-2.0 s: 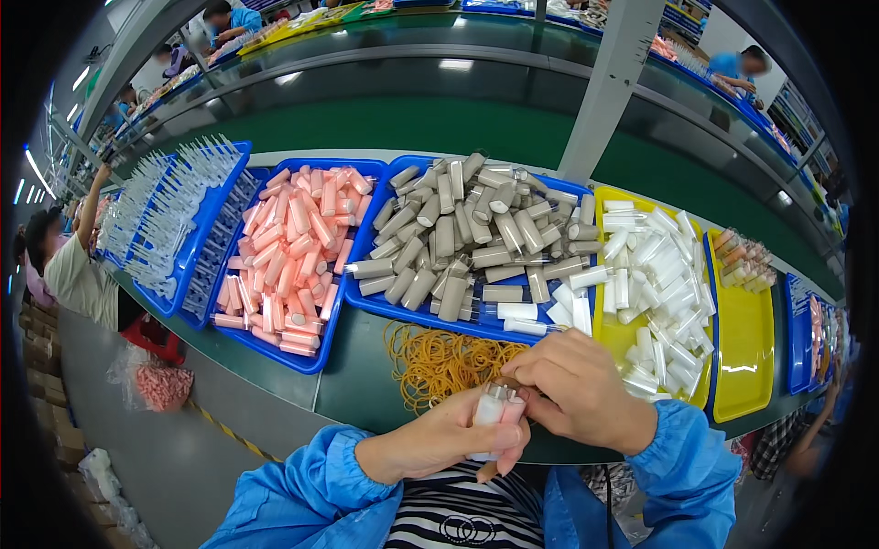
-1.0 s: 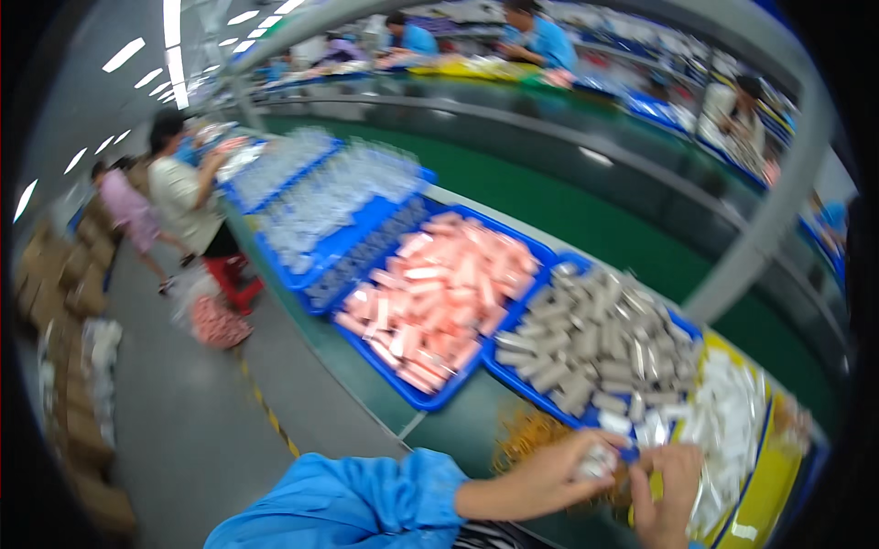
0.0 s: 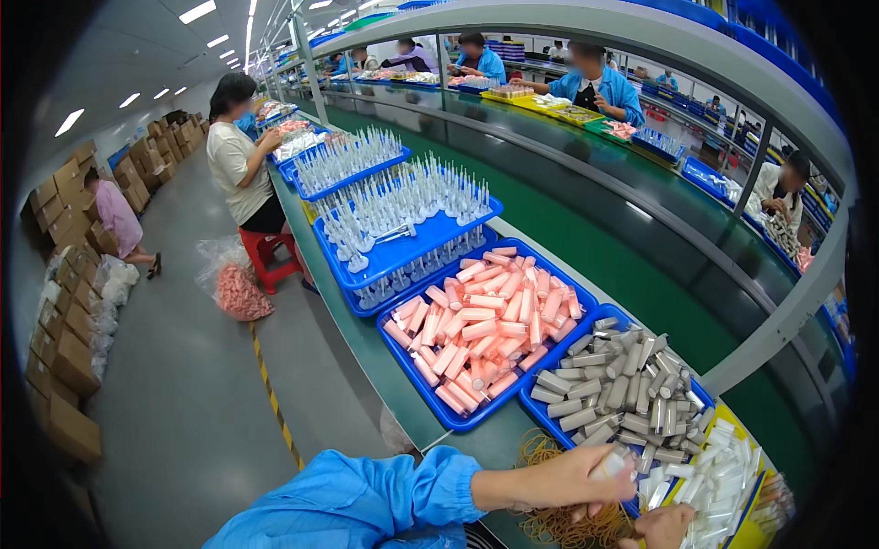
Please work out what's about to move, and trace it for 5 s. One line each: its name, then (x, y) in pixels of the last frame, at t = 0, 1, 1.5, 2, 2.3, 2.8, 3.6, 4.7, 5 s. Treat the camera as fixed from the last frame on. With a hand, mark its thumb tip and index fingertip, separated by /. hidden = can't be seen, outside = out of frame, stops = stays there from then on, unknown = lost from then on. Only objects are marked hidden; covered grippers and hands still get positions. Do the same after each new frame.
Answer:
three-tube bottle set: (613, 468) outside (623, 525) (615, 521) (636, 528) (625, 520) (757, 517) hidden hidden
yellow rubber band: (630, 511) (631, 548) (623, 526) (614, 526) (639, 529) (627, 521) hidden hidden hidden
left hand: (631, 484)/(620, 481) (614, 546)/(657, 475) (621, 534)/(640, 511) (600, 544)/(629, 500) (595, 548)/(634, 495) (588, 534)/(613, 495) (556, 454)/(563, 444) (519, 383)/(531, 372) (430, 271)/(433, 265)
right hand: (631, 548)/(640, 527) (605, 548)/(626, 530) outside/(658, 502) (590, 548)/(649, 505) (640, 539)/(670, 508) (630, 534)/(661, 505) unknown

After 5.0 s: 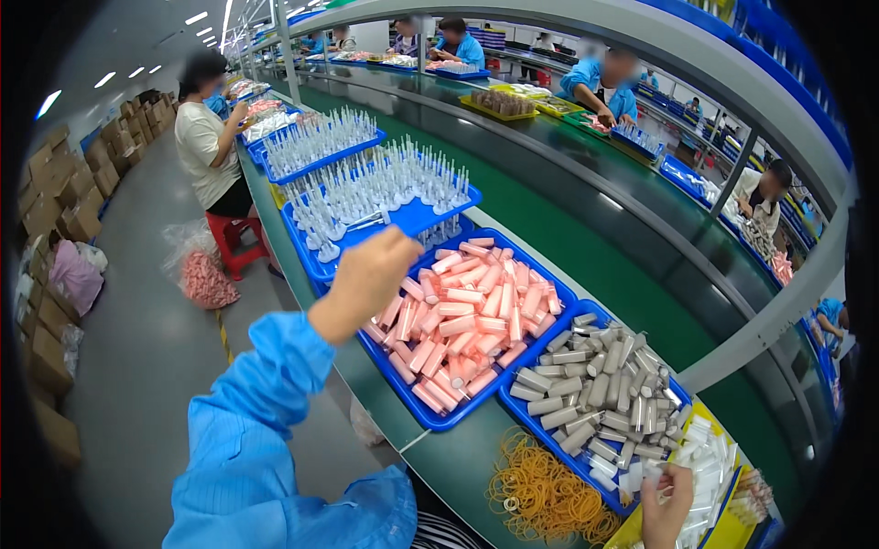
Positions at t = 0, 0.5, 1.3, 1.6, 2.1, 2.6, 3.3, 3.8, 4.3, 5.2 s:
three-pronged applicator base: hidden hidden (612, 485) (588, 517) (565, 531) (564, 535) (565, 509) (571, 548) (566, 548) (501, 455)
white tube bottle: (651, 476) (665, 470) (632, 494) (654, 495) (624, 504) (594, 528) (589, 494) (597, 540) (590, 539) (492, 428)
grey tube bottle: hidden hidden hidden hidden hidden hidden (685, 444) (630, 520) (608, 537) (513, 431)
left hand: (410, 261)/(413, 255) (397, 219)/(384, 213) (593, 504)/(610, 494) (571, 528)/(594, 521) (551, 538)/(571, 529) (548, 533)/(572, 531) (550, 513)/(575, 506) (555, 548)/(583, 546) outside/(579, 546) (491, 464)/(509, 449)
right hand: (647, 484)/(669, 465) (674, 482)/(683, 463) (633, 505)/(657, 475) (670, 478)/(674, 460) (646, 484)/(643, 465) (596, 519)/(631, 489) (678, 456)/(689, 437) (662, 490)/(636, 504) (619, 514)/(612, 520) (531, 383)/(531, 360)

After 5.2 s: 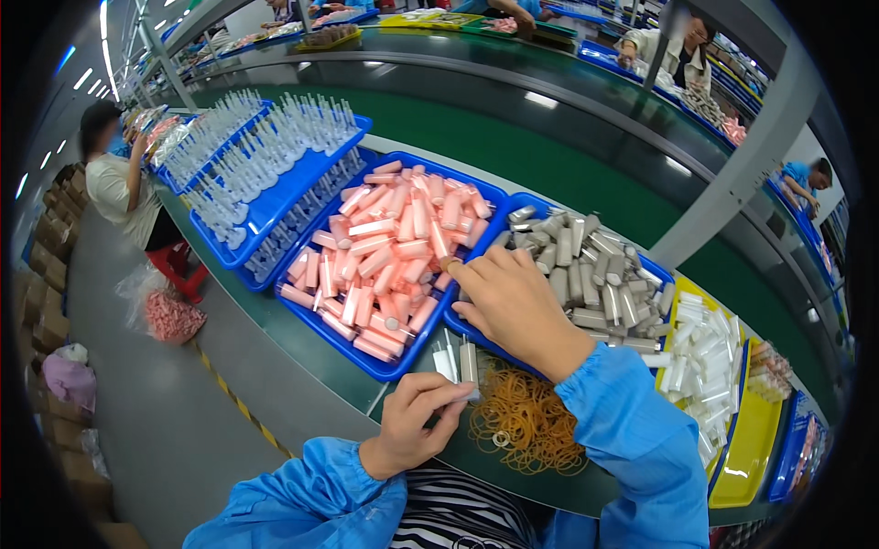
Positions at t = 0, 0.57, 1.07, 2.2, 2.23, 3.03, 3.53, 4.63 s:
three-pronged applicator base: (464, 393) (447, 387) (490, 391) (545, 459) (548, 459) (544, 448) (526, 456) hidden
white tube bottle: (444, 365) (429, 364) (479, 361) (546, 428) (551, 425) (555, 414) (527, 419) (513, 441)
grey tube bottle: (468, 362) (453, 362) (503, 366) (562, 435) (565, 433) hidden hidden (516, 420)
pink tube bottle: hidden (437, 242) (523, 388) (591, 416) (592, 417) (566, 443) (547, 423) (533, 430)
left hand: (460, 404)/(468, 384) (445, 403)/(457, 387) (484, 412)/(502, 395) (515, 475)/(555, 470) (516, 474)/(556, 469) (530, 463)/(557, 447) (556, 451)/(564, 412) (540, 463)/(535, 440)
right hand: (472, 303)/(462, 278) (439, 259)/(437, 219) (516, 410)/(520, 363) (598, 368)/(583, 399) (600, 369)/(585, 399) (576, 403)/(575, 409) (554, 452)/(587, 396) (596, 425)/(607, 422)

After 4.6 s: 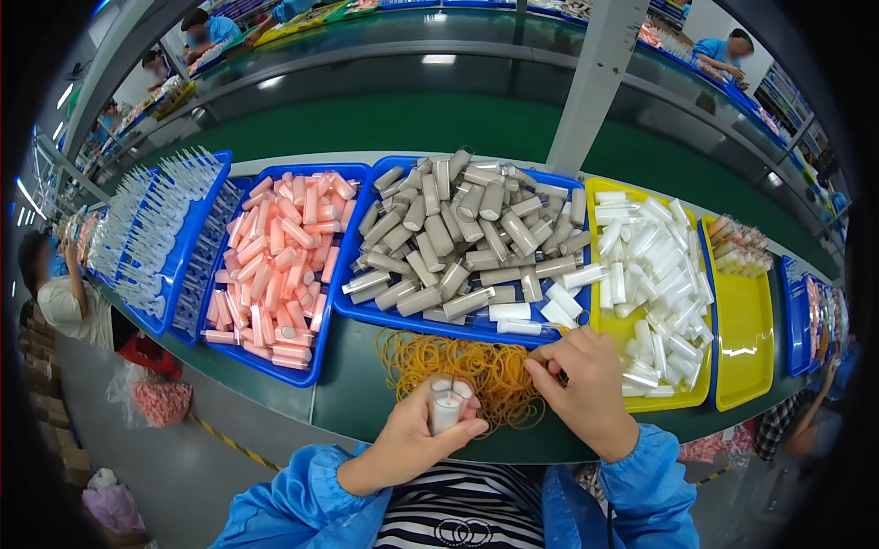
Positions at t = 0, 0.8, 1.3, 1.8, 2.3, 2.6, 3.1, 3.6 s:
white tube bottle: (445, 410) (518, 388) (538, 398) (546, 400) (557, 413) (524, 389) (533, 387) (541, 396)
grey tube bottle: (441, 388) (511, 363) hidden hidden hidden (515, 373) (516, 376) (527, 385)
pink tube bottle: (463, 394) (537, 364) hidden hidden hidden hidden hidden hidden
yellow rubber band: (536, 366) (565, 394) (571, 388) (633, 294) (563, 403) (513, 385) (516, 383) (529, 391)
left hand: (482, 427)/(472, 403) (550, 394)/(541, 363) (542, 411)/(539, 371) (557, 404)/(554, 356) (538, 412)/(532, 308) (552, 404)/(530, 310) (538, 397)/(547, 371) (506, 425)/(508, 362)
right hand: (540, 368)/(549, 362) (619, 358)/(616, 346) (522, 429)/(536, 345) (661, 295)/(652, 246) (513, 425)/(537, 399) (509, 436)/(540, 354) (527, 409)/(538, 350) (542, 406)/(547, 342)

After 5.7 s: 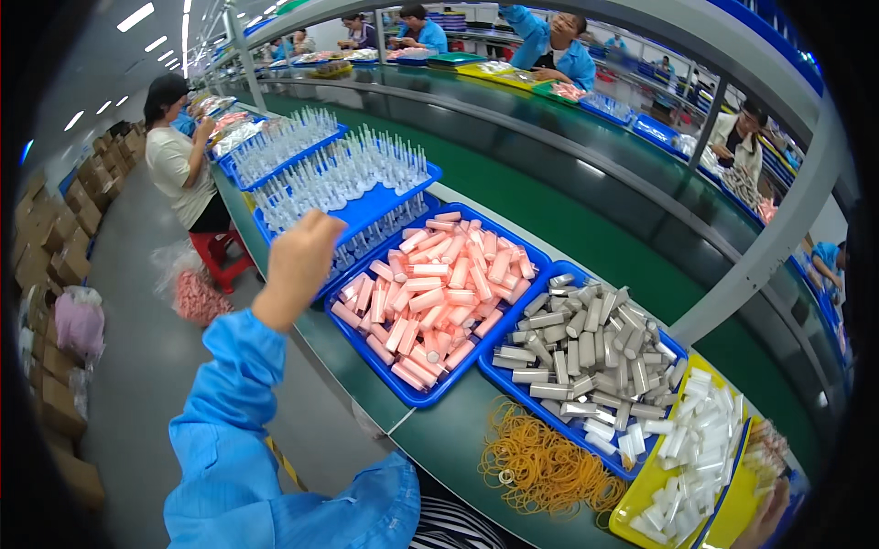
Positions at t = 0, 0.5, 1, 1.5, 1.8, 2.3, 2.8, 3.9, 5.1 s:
three-pronged applicator base: hidden (279, 226) (307, 251) (559, 504) (563, 489) (546, 499) (550, 500) (517, 447) (554, 523)
white tube bottle: hidden hidden (681, 468) (641, 469) (601, 488) (640, 452) (614, 467) (542, 427) (575, 507)
grey tube bottle: hidden hidden hidden hidden hidden hidden hidden (575, 403) (597, 507)
left hand: (330, 237)/(333, 233) (275, 240)/(282, 224) (295, 261)/(307, 243) (547, 512)/(558, 489) (552, 501)/(558, 476) (535, 509)/(551, 486) (539, 510)/(554, 490) (513, 458)/(511, 435) (534, 528)/(561, 526)
right hand: (768, 488)/(780, 476) (674, 492)/(685, 483) (671, 478)/(687, 457) (643, 457)/(642, 451) (578, 483)/(608, 468) (650, 449)/(653, 425) (631, 460)/(634, 438) (589, 427)/(593, 396) (620, 472)/(608, 484)

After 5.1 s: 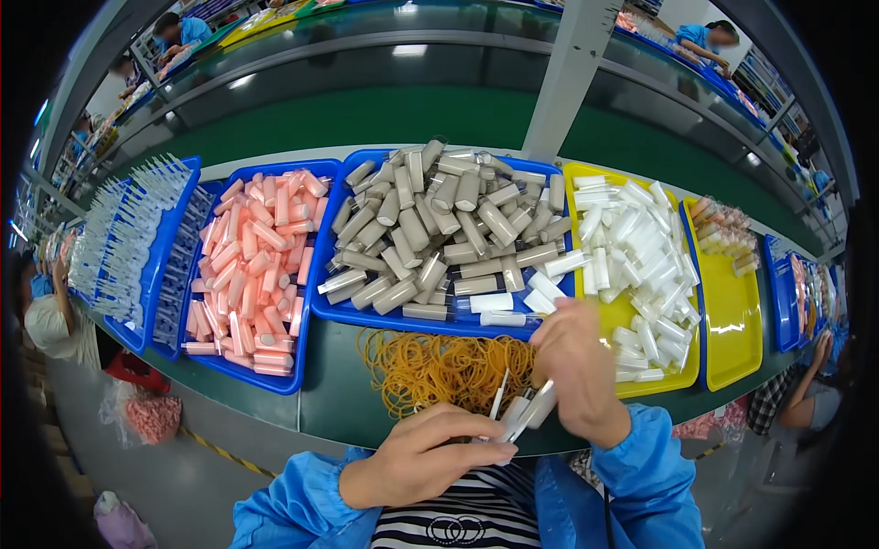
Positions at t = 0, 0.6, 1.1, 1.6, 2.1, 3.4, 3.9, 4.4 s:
three-pronged applicator base: (500, 446) (418, 412) (350, 391) (392, 384) (479, 440) hidden hidden hidden
white tube bottle: (514, 416) (405, 372) (322, 370) (369, 351) (471, 401) (479, 437) (408, 428) (431, 402)
grey tube bottle: (538, 408) (427, 373) (343, 363) (395, 341) (497, 408) hidden (397, 408) (417, 379)
pink tube bottle: hidden hidden (279, 294) (391, 363) (522, 357) hidden (421, 410) (444, 378)
left hand: (483, 458)/(506, 449) (415, 418)/(403, 406) (360, 399)/(349, 387) (399, 402)/(400, 382) (453, 460)/(501, 443) (490, 440)/(509, 432) (449, 441)/(431, 412) (468, 417)/(452, 379)
right hand: (540, 357)/(537, 373) (430, 315)/(422, 304) (290, 300)/(281, 275) (435, 406)/(398, 382) (514, 308)/(495, 313) (481, 460)/(472, 400) (518, 377)/(527, 356) (562, 361)/(574, 357)

